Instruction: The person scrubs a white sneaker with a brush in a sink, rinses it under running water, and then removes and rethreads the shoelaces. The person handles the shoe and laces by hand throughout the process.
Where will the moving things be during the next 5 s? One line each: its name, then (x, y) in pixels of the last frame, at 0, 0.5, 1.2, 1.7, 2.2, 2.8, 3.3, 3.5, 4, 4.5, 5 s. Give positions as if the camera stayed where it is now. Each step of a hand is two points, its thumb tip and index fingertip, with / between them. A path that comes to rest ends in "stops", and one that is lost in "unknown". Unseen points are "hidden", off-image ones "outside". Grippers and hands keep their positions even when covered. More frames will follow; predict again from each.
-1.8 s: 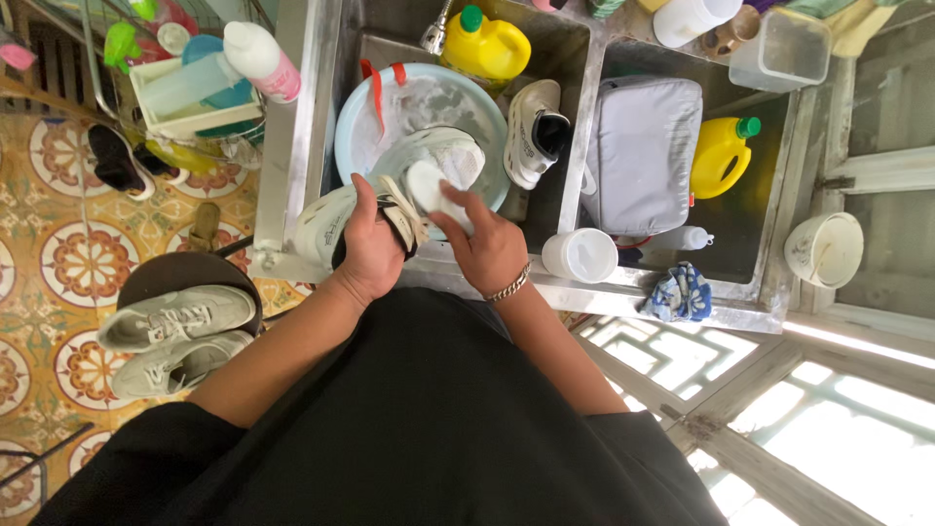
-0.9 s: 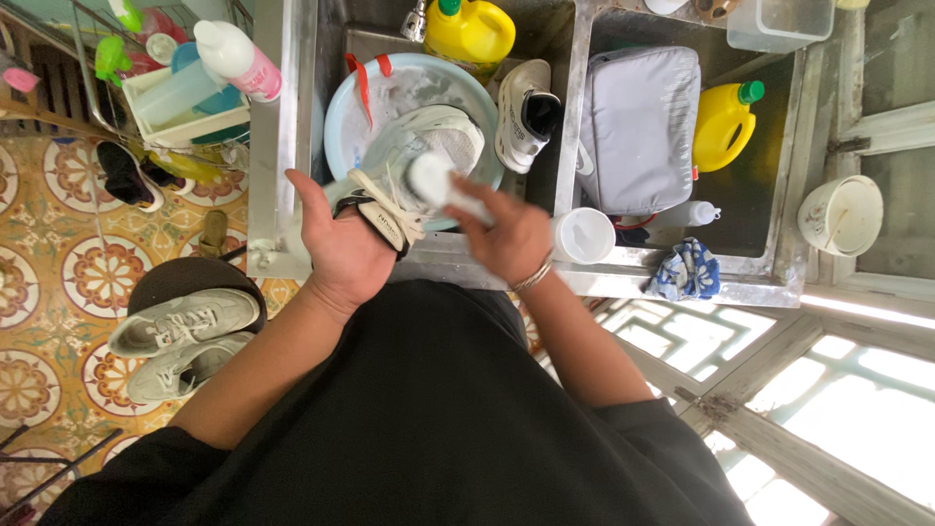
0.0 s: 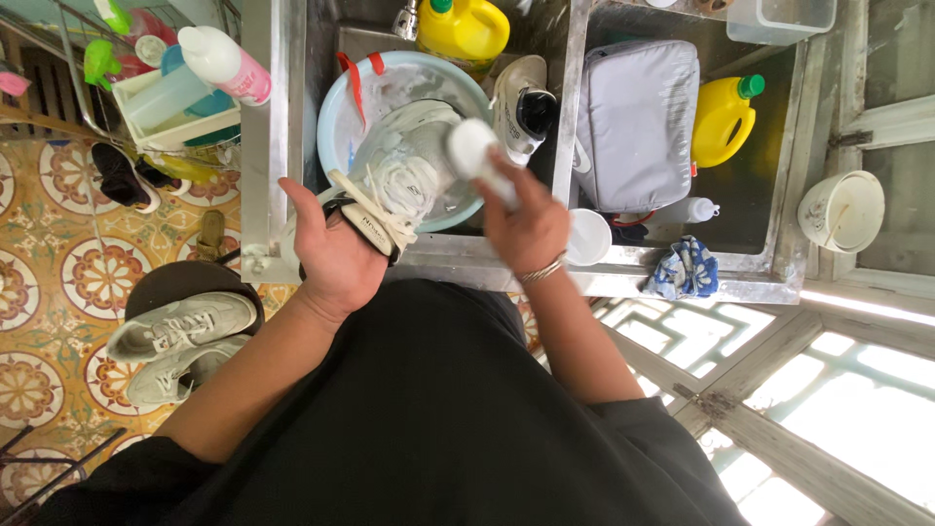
white Skechers sneaker: (397, 175) (338, 198) (335, 207) (338, 205) (340, 213) (395, 194) (359, 207) (348, 214) (359, 220) (359, 209) (369, 125)
white scrub brush: (481, 156) (458, 174) (478, 167) (424, 190) (483, 168) (480, 159) (469, 147) (464, 143) (452, 131) stops
cream shoelace: (377, 205) (377, 205) (377, 205) (377, 205) (377, 205) (377, 205) (378, 228) (372, 226) (409, 190) (429, 169) (274, 231)
left hand: (281, 180)/(387, 151) (367, 237)/(396, 195) (368, 250)/(399, 215) (409, 270)/(413, 227) (396, 279)/(410, 227) (255, 200)/(380, 176) (275, 203)/(382, 181) (280, 206)/(379, 184) (310, 198)/(384, 185) (310, 184)/(383, 182) (288, 118)/(356, 108)
right hand: (478, 180)/(493, 150) (454, 191)/(471, 164) (474, 185)/(490, 157) (436, 222)/(447, 191) (482, 188)/(494, 160) (485, 187)/(500, 151) (373, 217)/(383, 210) (380, 217)/(385, 211) (450, 142)/(448, 145) (494, 102)/(491, 109) (450, 29)/outside

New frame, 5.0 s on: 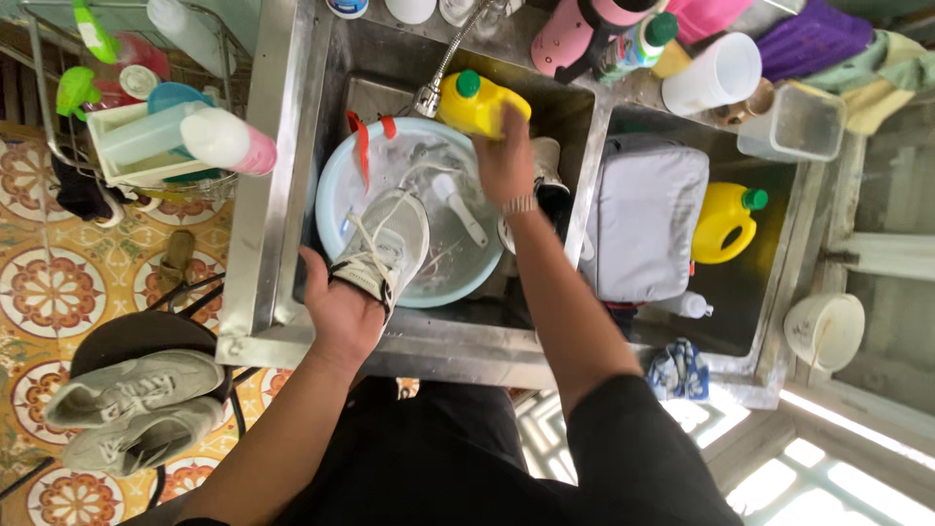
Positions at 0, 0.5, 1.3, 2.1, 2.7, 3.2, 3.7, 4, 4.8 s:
white Skechers sneaker: (383, 248) (406, 161) (402, 137) (405, 152) (348, 225) (269, 303) (272, 316) (281, 321) (273, 322)
red strap: (364, 142) (364, 142) (364, 142) (364, 142) (364, 142) (364, 142) (359, 178) (387, 190) (514, 185)
flexible chrome faucet: (428, 96) (428, 96) (405, 75) (432, 98) (436, 103) (426, 82) stops
left hand: (298, 246)/(371, 223) (342, 141)/(393, 129) (350, 121)/(377, 93) (353, 139)/(395, 127) (285, 213)/(345, 210) (209, 297)/(248, 284) (216, 301)/(254, 293) (231, 304)/(273, 292) (221, 306)/(261, 292)
right hand: (477, 134)/(508, 101) (507, 37)/outside (424, 72)/(430, 80) (422, 97)/(432, 90) (429, 132)/(427, 131) (419, 282)/(419, 255) (398, 252)/(404, 244) (452, 226)/(454, 215) (551, 211)/(552, 210)

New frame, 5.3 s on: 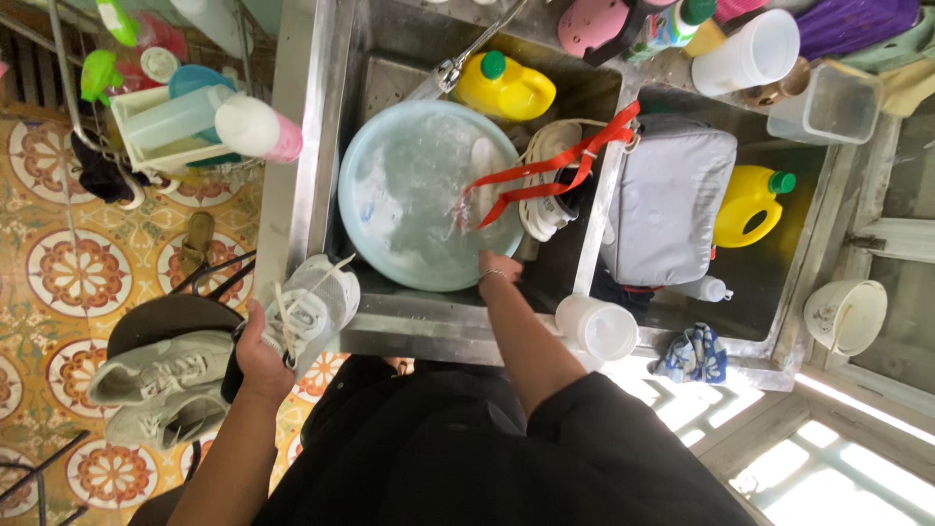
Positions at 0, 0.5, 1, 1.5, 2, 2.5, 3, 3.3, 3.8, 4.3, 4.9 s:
white Skechers sneaker: (304, 314) (302, 316) (301, 310) (297, 308) (303, 309) (299, 304) (299, 302) (294, 302) (296, 303) (286, 308) (275, 310)
light blue plastic basin: (432, 194) (432, 194) (432, 194) (432, 194) (430, 194) (433, 187) (430, 190) (432, 194) (451, 217) (476, 251) (442, 210)
left hand: (251, 303)/(289, 287) (246, 307)/(281, 293) (244, 297)/(277, 289) (243, 294)/(276, 286) (246, 292)/(280, 282) (248, 286)/(280, 275) (246, 282)/(282, 275) (244, 283)/(281, 272) (240, 285)/(278, 273) (235, 289)/(276, 280) (229, 287)/(268, 281)
right hand: (483, 251)/(512, 266) outside outside outside (473, 262)/(474, 266) (480, 259)/(481, 264) (472, 261)/(475, 263) (472, 256)/(475, 258) (486, 245)/(489, 253) (485, 241)/(495, 253) (495, 280)/(498, 285)

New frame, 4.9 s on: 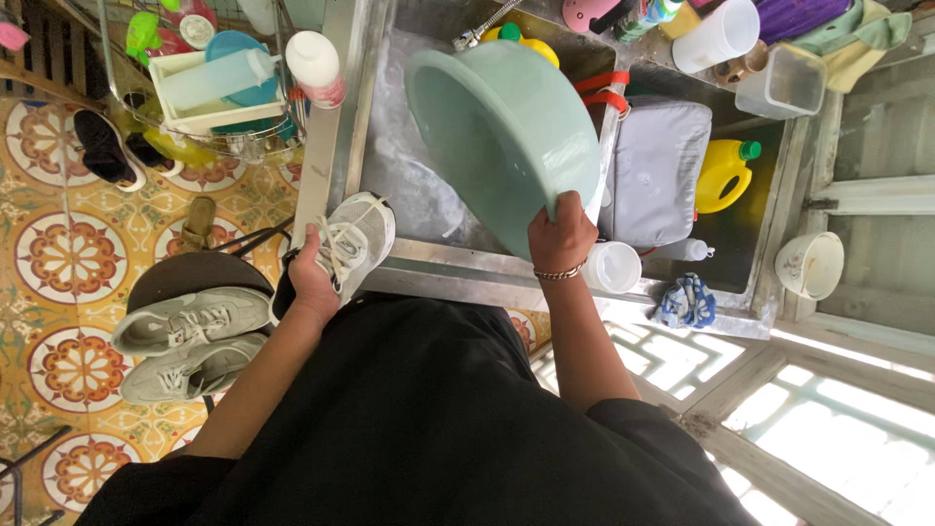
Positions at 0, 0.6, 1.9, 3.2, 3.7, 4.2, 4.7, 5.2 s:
white Skechers sneaker: (345, 251) (324, 254) (329, 221) (353, 263) (371, 240) (344, 258) (332, 276) (328, 289)
light blue plastic basin: (504, 146) (642, 123) (545, 349) (569, 351) hidden hidden hidden hidden
left hand: (308, 226)/(338, 225) (283, 235)/(314, 230) (309, 172)/(324, 173) (328, 234)/(337, 227) (332, 226)/(348, 219) (307, 249)/(314, 249) (296, 263)/(306, 274) (293, 277)/(301, 291)
right hand: (553, 206)/(559, 206) (674, 222)/(689, 227) (547, 397)/(544, 404) (556, 370)/(557, 371) (486, 199)/(486, 189) (449, 157)/(455, 155) (454, 160)/(461, 153) (458, 153)/(457, 160)

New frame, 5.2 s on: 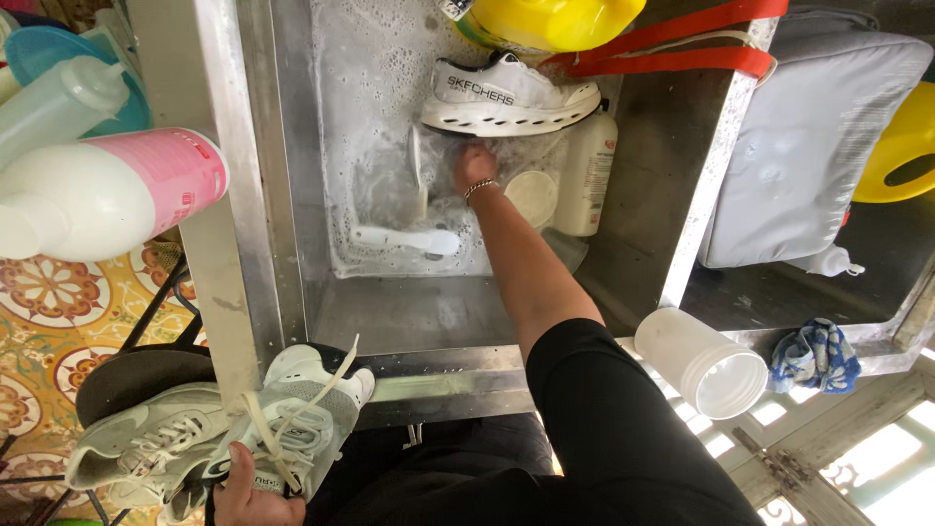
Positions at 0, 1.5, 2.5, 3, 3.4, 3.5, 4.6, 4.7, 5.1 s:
white Skechers sneaker: (292, 427) (292, 403) (268, 386) (279, 386) (284, 409) (282, 406) (286, 404) (282, 409) (279, 474)
white scrub brush: (409, 240) (409, 240) (409, 240) (409, 240) (409, 240) (409, 240) (479, 206) (484, 219) (467, 392)
left hand: (231, 447)/(257, 429) (234, 422)/(260, 397) (230, 375)/(254, 353) (266, 385)/(267, 361) (248, 410)/(273, 399) (243, 411)/(270, 399) (215, 422)/(252, 383) (210, 422)/(251, 381) (147, 519)/(261, 425)
right hand: (461, 145)/(461, 151) (453, 184)/(452, 180) unknown

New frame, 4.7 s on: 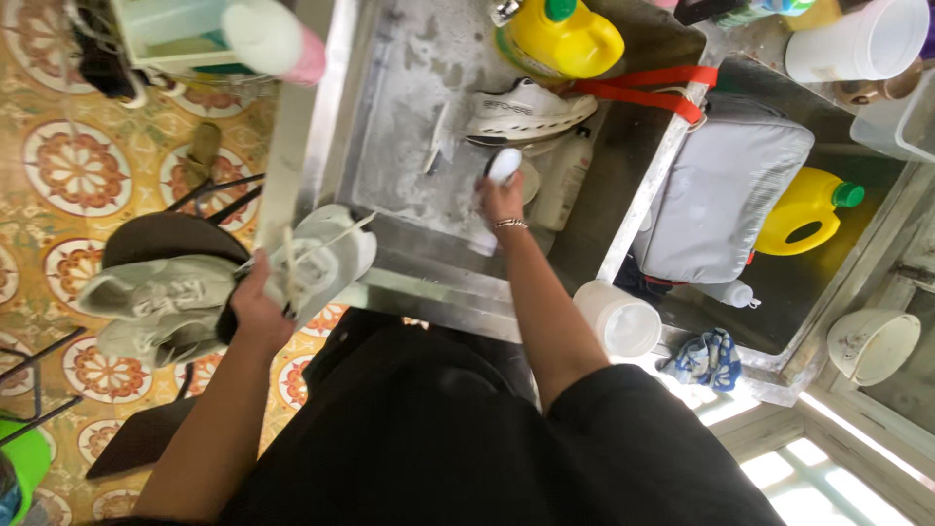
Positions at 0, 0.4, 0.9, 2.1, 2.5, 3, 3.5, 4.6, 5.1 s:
white Skechers sneaker: (310, 267) (324, 267) (395, 307) (402, 334) (350, 308) (378, 349) (343, 327) (379, 361) (391, 313)
white scrub brush: (498, 181) (477, 227) (453, 353) (453, 353) (453, 353) (453, 353) hidden hidden hidden
cream shoelace: (294, 266) (294, 266) (294, 266) (294, 266) (484, 275) (397, 376) (418, 348) (392, 358) (402, 421)
left hand: (258, 252)/(293, 239) (238, 249)/(321, 230) (253, 296)/(395, 268) (388, 351)/(417, 318) (345, 342)/(357, 314) (295, 370)/(385, 319) (341, 325)/(384, 272) (279, 374)/(390, 325) (308, 322)/(362, 288)
right hand: (485, 177)/(506, 167) (469, 223)/(500, 184) (503, 275)/(512, 266) (499, 349)/(494, 356) (622, 301)/(621, 304) (467, 364)/(475, 358) (430, 346)/(451, 351) (397, 384)/(403, 381) (415, 476)/(458, 433)

